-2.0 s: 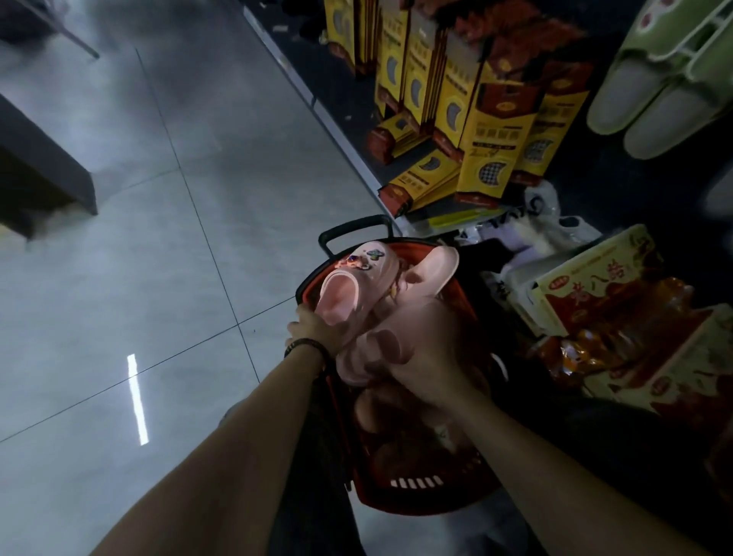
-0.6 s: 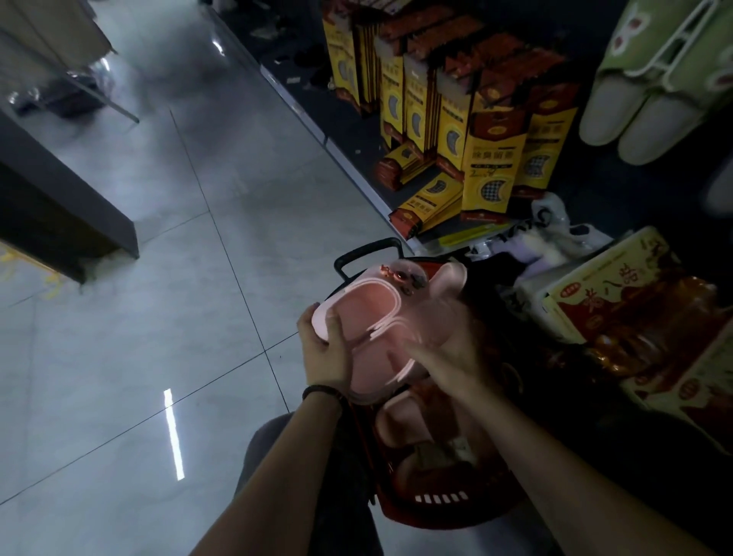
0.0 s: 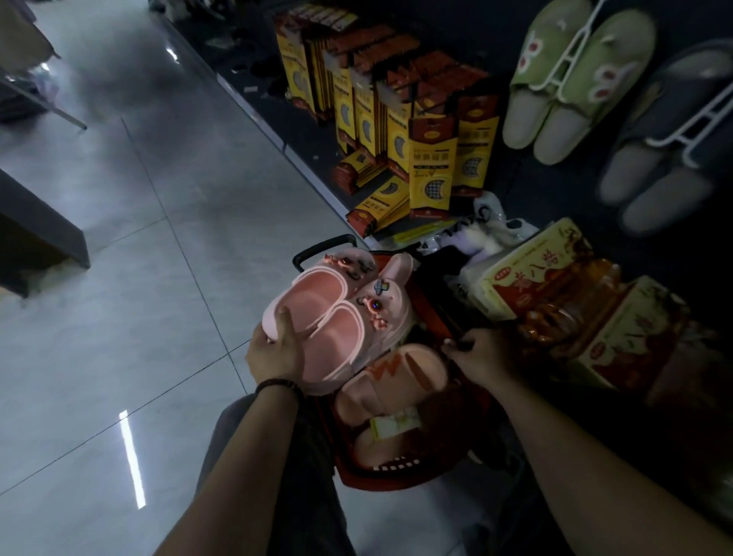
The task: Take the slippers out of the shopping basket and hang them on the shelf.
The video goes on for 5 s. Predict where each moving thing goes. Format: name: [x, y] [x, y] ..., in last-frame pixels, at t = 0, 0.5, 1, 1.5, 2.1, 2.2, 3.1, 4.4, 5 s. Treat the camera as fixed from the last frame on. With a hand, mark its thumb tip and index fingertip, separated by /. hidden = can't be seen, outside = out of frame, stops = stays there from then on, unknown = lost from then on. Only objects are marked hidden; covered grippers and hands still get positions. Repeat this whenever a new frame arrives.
pair of pink clogs with charms: [339, 319] [361, 327] [360, 331] [372, 330] [375, 334] [376, 333] [403, 335] [425, 294] [610, 43]
white plastic slipper hanger: hidden [454, 324] [416, 299] [372, 330] [381, 326] [381, 325] [428, 328] [423, 277] outside
left hand: [278, 307]/[277, 316] [302, 310]/[307, 332] [308, 309]/[305, 326] [340, 326]/[327, 318] [325, 303]/[330, 320] [326, 303]/[330, 320] [324, 311]/[325, 313] [378, 298]/[390, 303] [511, 119]/[528, 122]
right hand: [442, 348]/[456, 355] [463, 315]/[463, 321] [500, 281]/[486, 282] [434, 304]/[427, 309] [454, 306]/[447, 307] [452, 307]/[445, 309] [478, 305]/[474, 305] [469, 231]/[464, 244] outside

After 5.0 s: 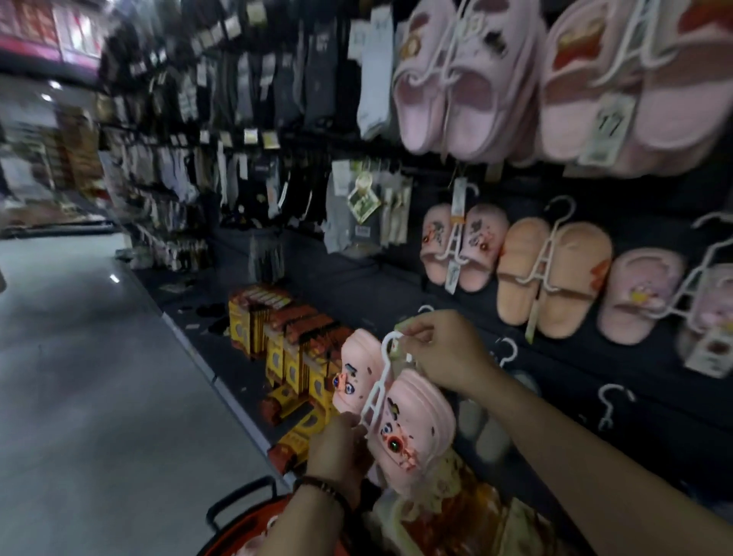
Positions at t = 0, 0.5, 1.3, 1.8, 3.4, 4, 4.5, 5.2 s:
pair of pink clogs with charms: [392, 407] [415, 261] [432, 243] [442, 240] hidden hidden hidden hidden
white plastic slipper hanger: [380, 387] [400, 237] [424, 229] [428, 225] hidden hidden hidden hidden
left hand: [366, 425]/[375, 425] [392, 281]/[399, 281] [423, 244]/[422, 251] [384, 304]/[386, 301] outside outside outside outside
right hand: [401, 339]/[400, 338] [421, 194]/[425, 185] [445, 202]/[442, 189] [405, 289]/[403, 282] outside outside outside outside

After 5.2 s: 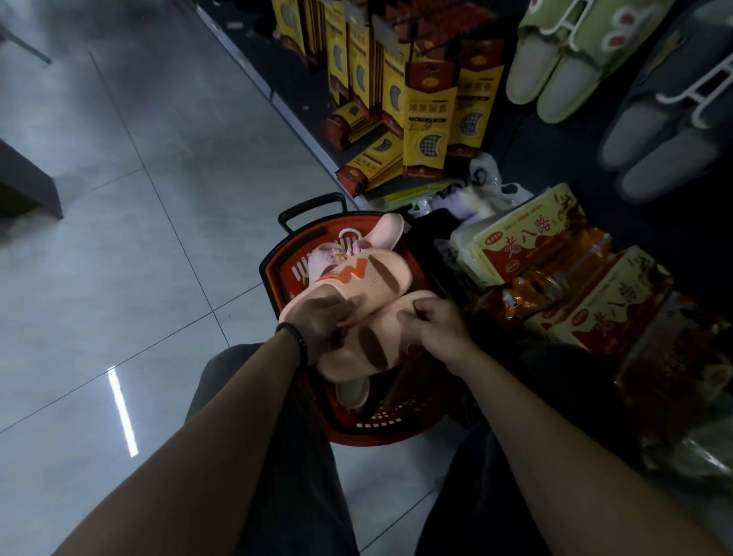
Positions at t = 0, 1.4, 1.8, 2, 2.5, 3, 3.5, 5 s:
peach slipper with orange zigzag: [349, 287] [255, 254] [282, 252] [280, 254] [320, 266] [337, 265] [341, 270] [354, 260]
peach slipper with orange zigzag: [376, 340] [268, 290] [280, 291] [280, 292] [322, 311] [347, 313] [344, 317] [358, 321]
white plastic slipper hanger: hidden hidden hidden [351, 221] [381, 181] [376, 273] [330, 304] [374, 289]
left hand: [360, 301]/[356, 309] [256, 255]/[266, 264] [265, 248]/[271, 259] [267, 249]/[271, 255] [321, 269]/[318, 279] [319, 288]/[321, 281] [286, 281]/[292, 288] [290, 272]/[290, 276]
right hand: [394, 311]/[402, 307] [352, 229]/[356, 218] [351, 227]/[353, 228] [356, 211]/[347, 196] [422, 139]/[415, 141] [428, 269]/[420, 267] [379, 273]/[375, 272] [426, 264]/[420, 270]

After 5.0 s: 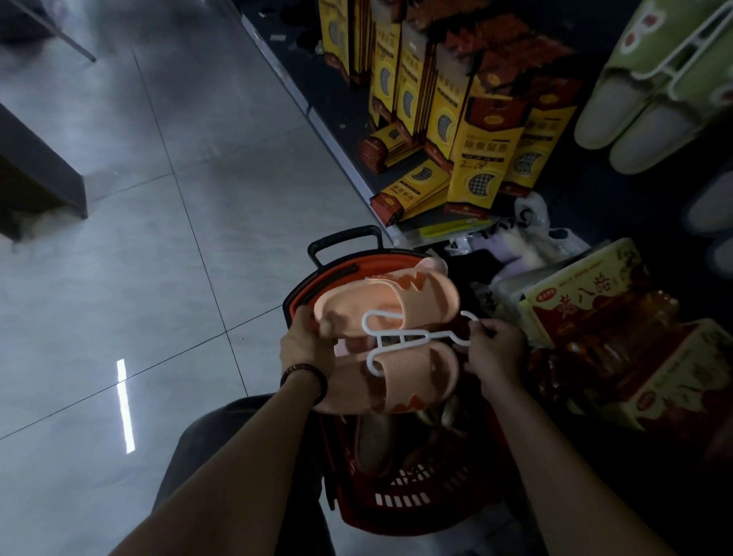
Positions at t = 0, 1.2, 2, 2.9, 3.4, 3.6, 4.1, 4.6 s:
peach slipper with orange zigzag: [387, 304] [463, 250] hidden hidden hidden hidden hidden hidden
peach slipper with orange zigzag: [389, 381] [563, 342] hidden hidden hidden hidden hidden hidden
white plastic slipper hanger: [407, 338] [511, 287] hidden hidden hidden hidden hidden hidden
pair of pink bear slippers: [429, 267] [429, 267] [429, 267] [429, 267] [429, 267] [429, 267] [429, 267] [383, 294]
left hand: [320, 319]/[317, 322] [494, 366]/[508, 354] unknown
right hand: [472, 322]/[465, 329] [636, 219]/[621, 222] unknown

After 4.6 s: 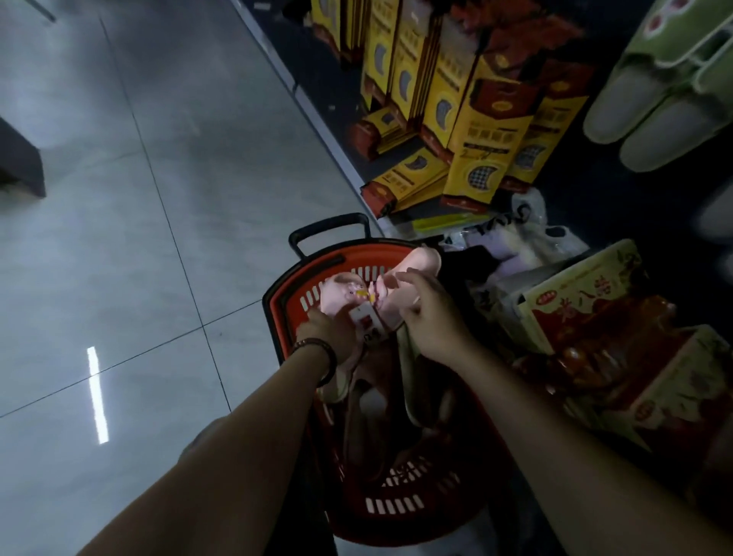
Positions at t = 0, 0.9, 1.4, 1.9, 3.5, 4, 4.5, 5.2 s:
pair of pink bear slippers: [376, 293] [381, 282] [369, 277] [383, 278] hidden hidden [289, 287] [313, 291]
left hand: [355, 312]/[320, 317] [352, 335]/[349, 333] [361, 351]/[352, 331] [345, 313]/[316, 301] unknown
right hand: [405, 312]/[394, 281] [412, 282]/[418, 290] [386, 288]/[385, 292] [400, 273]/[392, 274] [331, 428]/[331, 422] unknown

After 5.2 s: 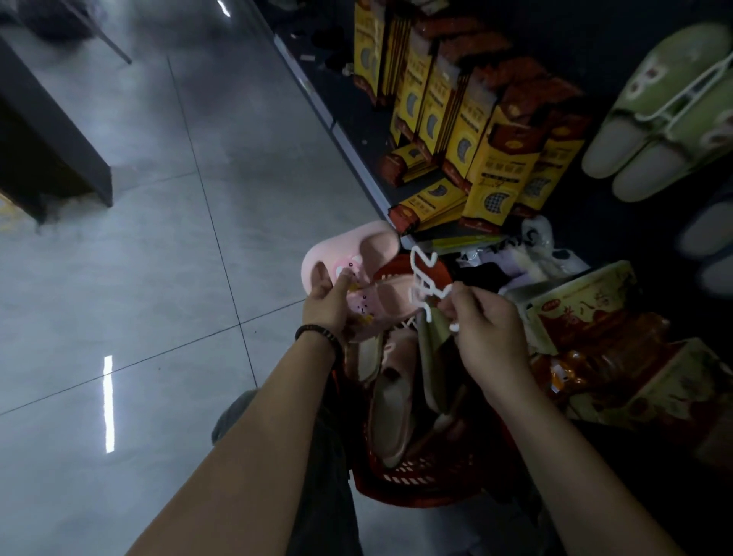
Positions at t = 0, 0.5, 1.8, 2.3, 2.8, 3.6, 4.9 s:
pair of pink bear slippers: [360, 279] [385, 265] [423, 269] [436, 284] [472, 285] [516, 285] [658, 240]
white plastic slipper hanger: [428, 287] [409, 264] [437, 267] [438, 293] [488, 279] [538, 266] [670, 221]
left hand: [351, 264]/[336, 272] [377, 265]/[376, 265] [403, 286]/[408, 270] [401, 285]/[422, 271] [443, 251]/[459, 237] [552, 169]/[535, 189] [700, 91]/[645, 124]
right hand: [458, 285]/[441, 315] [367, 309]/[368, 311] [469, 254]/[466, 255] [467, 304]/[463, 296] [515, 298]/[518, 304] [615, 221]/[592, 248] [580, 291]/[619, 298]

